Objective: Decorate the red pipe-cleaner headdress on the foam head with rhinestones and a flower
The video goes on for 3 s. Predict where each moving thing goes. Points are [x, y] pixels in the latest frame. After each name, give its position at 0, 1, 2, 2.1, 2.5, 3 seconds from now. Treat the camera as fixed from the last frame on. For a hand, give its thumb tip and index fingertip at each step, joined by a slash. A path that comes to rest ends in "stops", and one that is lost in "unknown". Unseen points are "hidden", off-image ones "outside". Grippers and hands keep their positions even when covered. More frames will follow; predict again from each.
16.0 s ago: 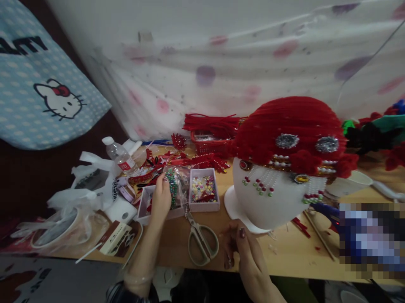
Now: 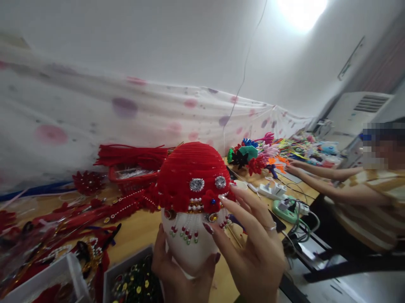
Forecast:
foam head with red pipe-cleaner headdress: [192, 205] [192, 203] [199, 201] stops

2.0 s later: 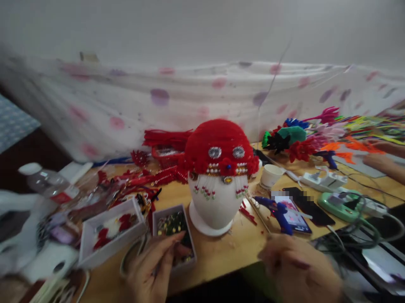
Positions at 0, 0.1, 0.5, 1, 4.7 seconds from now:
left hand: [176, 242]/[185, 236] [194, 270]/[201, 269] outside/[223, 275] [166, 232]/[169, 237] [191, 215]/[185, 213]

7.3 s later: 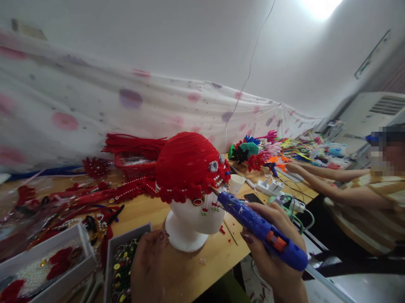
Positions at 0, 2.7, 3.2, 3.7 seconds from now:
left hand: [162, 232]/[159, 235] [209, 190]/[215, 186] [206, 187]/[214, 182] [205, 181]/[204, 151]

